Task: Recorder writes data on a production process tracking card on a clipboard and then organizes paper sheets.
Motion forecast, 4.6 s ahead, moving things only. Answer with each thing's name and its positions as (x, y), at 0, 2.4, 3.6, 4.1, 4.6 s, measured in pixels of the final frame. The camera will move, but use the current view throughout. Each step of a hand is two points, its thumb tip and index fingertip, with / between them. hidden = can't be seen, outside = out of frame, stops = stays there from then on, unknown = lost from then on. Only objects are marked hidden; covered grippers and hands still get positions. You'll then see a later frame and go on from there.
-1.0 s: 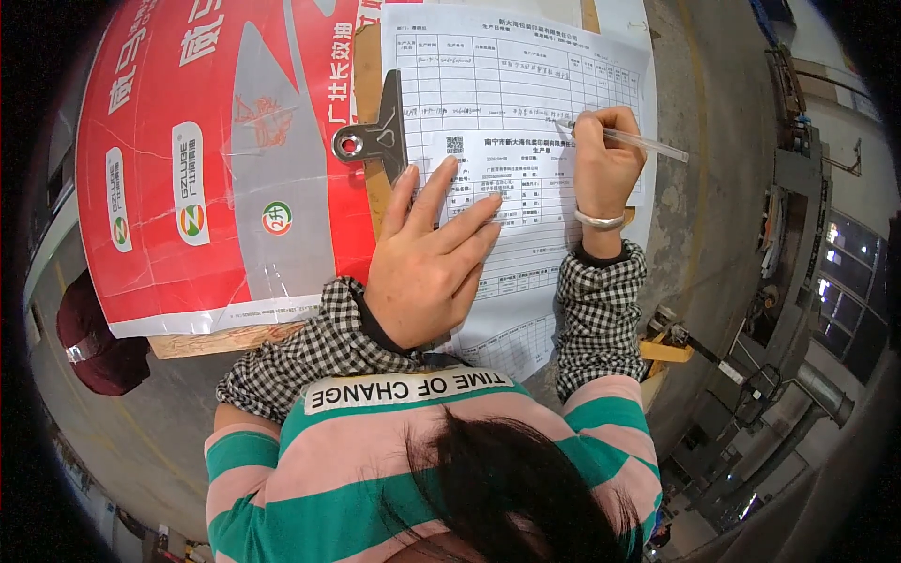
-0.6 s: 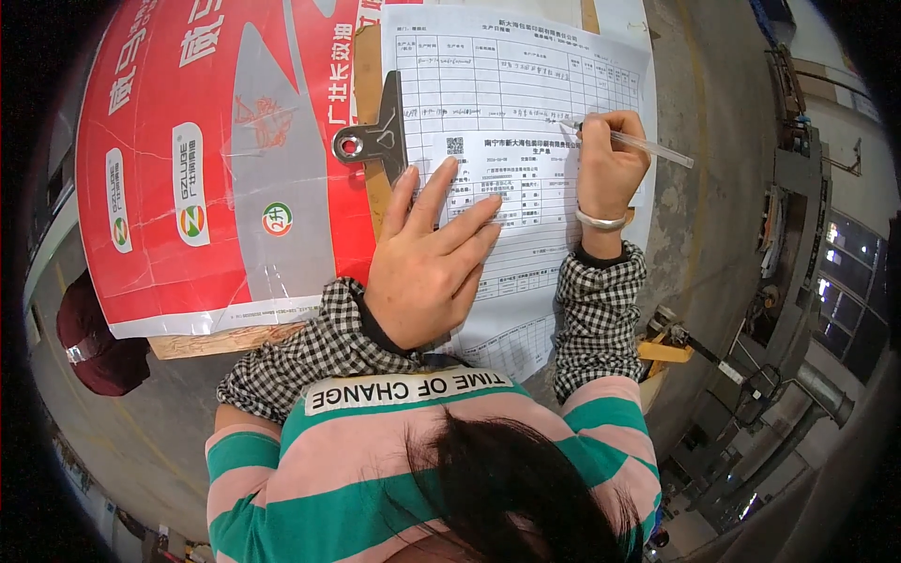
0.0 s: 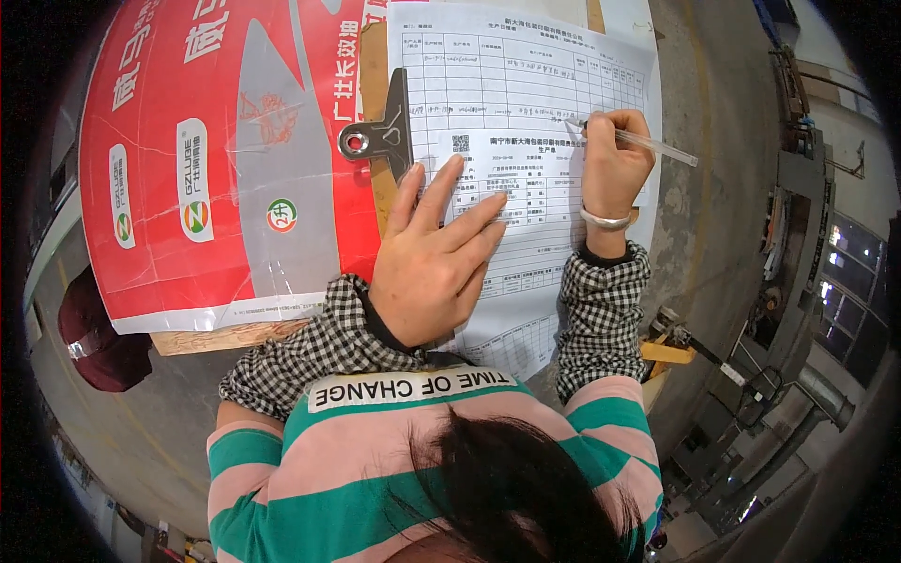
right hand: (596, 115)/(596, 127) (602, 117)/(603, 128) (602, 119)/(601, 132) (603, 120)/(603, 134) (616, 117)/(615, 131)

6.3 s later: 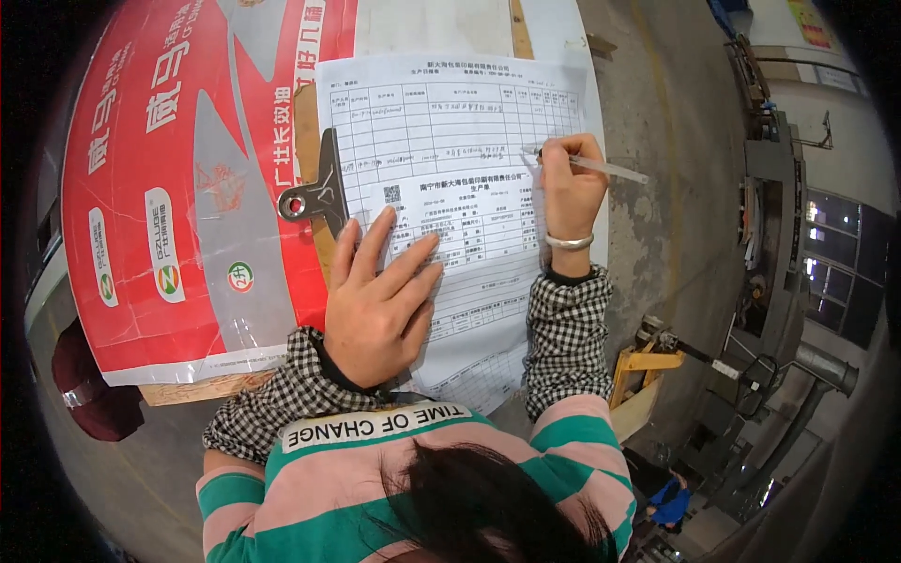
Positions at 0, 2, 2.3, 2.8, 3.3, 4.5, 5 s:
clear plastic pen: (590, 165) (588, 161) (588, 161) (589, 161) (588, 161) (586, 161) (601, 150)
right hand: (551, 141)/(551, 153) (552, 139)/(554, 151) (553, 140)/(553, 150) (553, 138)/(552, 151) (551, 140)/(552, 151) (550, 139)/(552, 152) (571, 131)/(573, 144)

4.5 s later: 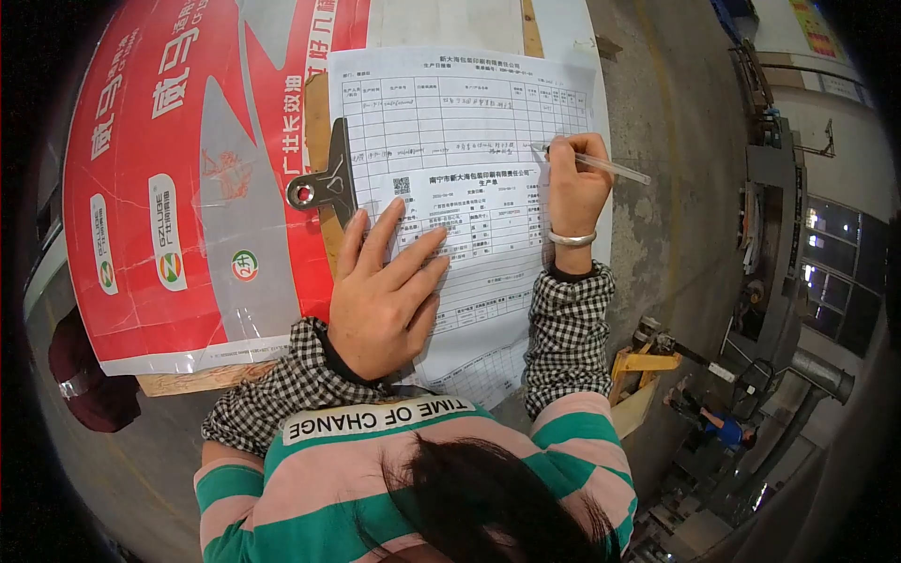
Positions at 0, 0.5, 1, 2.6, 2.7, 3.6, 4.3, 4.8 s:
clear plastic pen: (591, 162) (607, 152) (605, 150) (606, 158) (607, 158) (608, 158) (614, 159) (615, 160)
right hand: (557, 139)/(559, 152) (578, 132)/(579, 145) (566, 134)/(570, 146) (571, 140)/(574, 150) (572, 140)/(575, 150) (574, 138)/(576, 149) (581, 141)/(582, 151) (582, 141)/(583, 151)

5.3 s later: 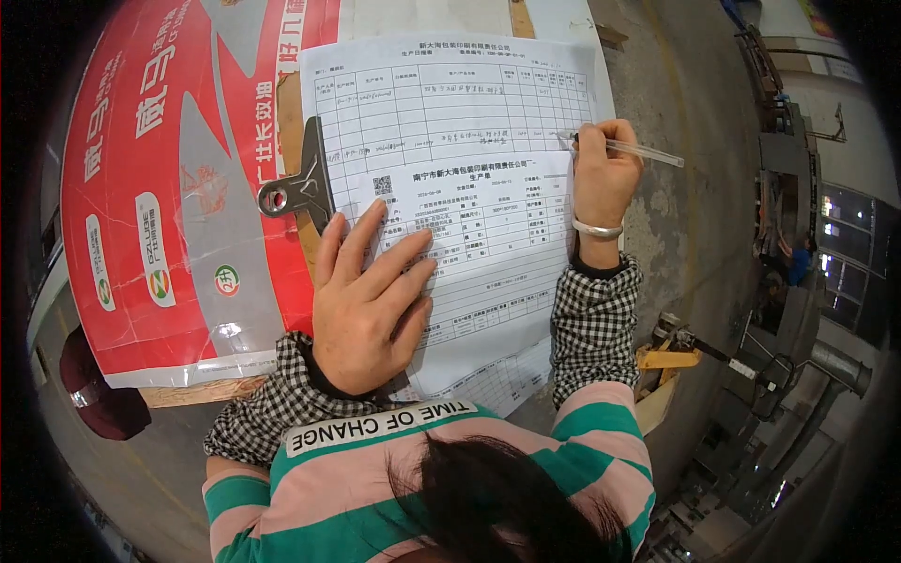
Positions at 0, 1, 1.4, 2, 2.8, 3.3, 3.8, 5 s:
clear plastic pen: (622, 146) (641, 143) (636, 166) (629, 164) (609, 162) (595, 156) (602, 155) (617, 160)
loose printed production form with QR code: hidden (470, 292) (468, 275) (460, 274) (453, 274) (450, 274) stops
right hand: (585, 128)/(585, 139) (610, 116)/(605, 125) (595, 131)/(597, 141) (591, 130)/(592, 142) (564, 135)/(571, 144) (550, 132)/(555, 145) (562, 128)/(564, 142) (581, 129)/(583, 140)

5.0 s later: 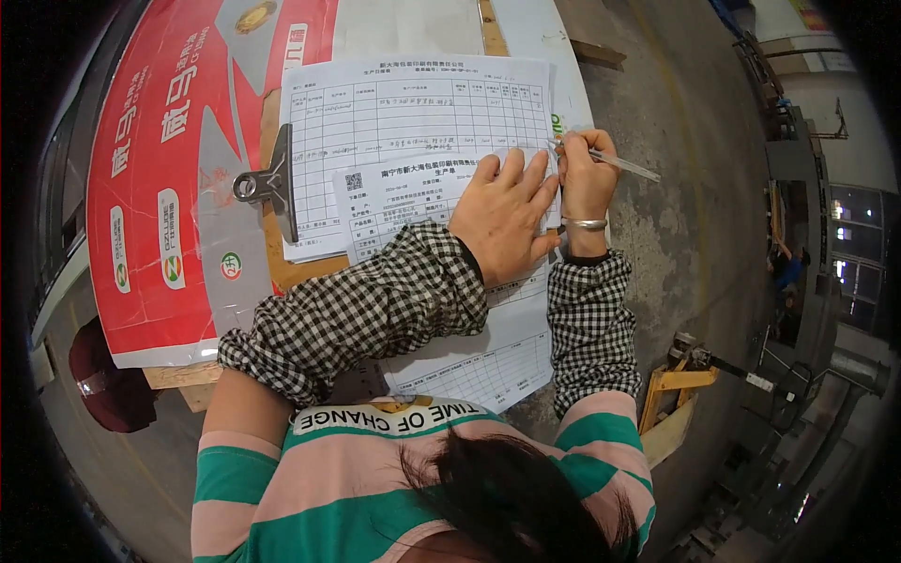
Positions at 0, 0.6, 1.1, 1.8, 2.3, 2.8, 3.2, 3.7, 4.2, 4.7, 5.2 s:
clear plastic pen: (607, 159) (605, 158) (604, 157) (606, 159) (609, 161) (650, 185) (626, 115) (583, 30) (452, 139) (448, 152) (447, 152)
loose printed production form with QR code: (448, 269) hidden hidden hidden (449, 268) (465, 279) (473, 271) (427, 101) stops
right hand: (570, 133)/(573, 143) (568, 136)/(567, 144) (567, 138)/(565, 144) (570, 138)/(571, 147) (575, 137)/(572, 146) (627, 172)/(607, 190) (564, 250)/(566, 258) (550, 39)/(553, 52) (402, 138)/(414, 145) (402, 144)/(413, 153) (403, 143)/(415, 153)

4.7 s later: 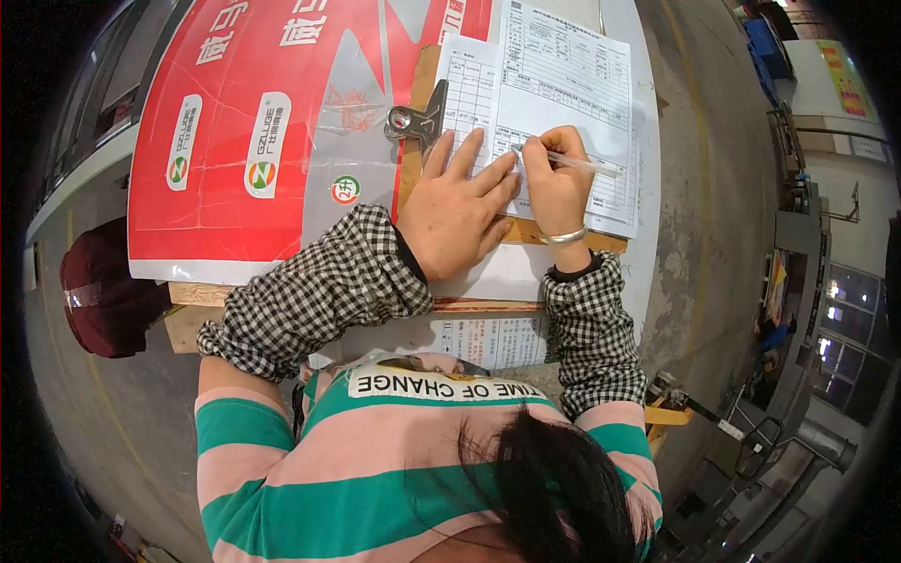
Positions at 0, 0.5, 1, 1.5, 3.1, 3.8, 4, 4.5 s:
clear plastic pen: (567, 160) (567, 160) (571, 161) (569, 160) (577, 163) (573, 160) (586, 162) (585, 166)
right hand: (531, 140)/(537, 151) (532, 140)/(539, 151) (535, 139)/(541, 151) (535, 140)/(540, 151) (543, 141)/(548, 153) (537, 138)/(543, 151) (553, 140)/(556, 151) (549, 142)/(553, 155)

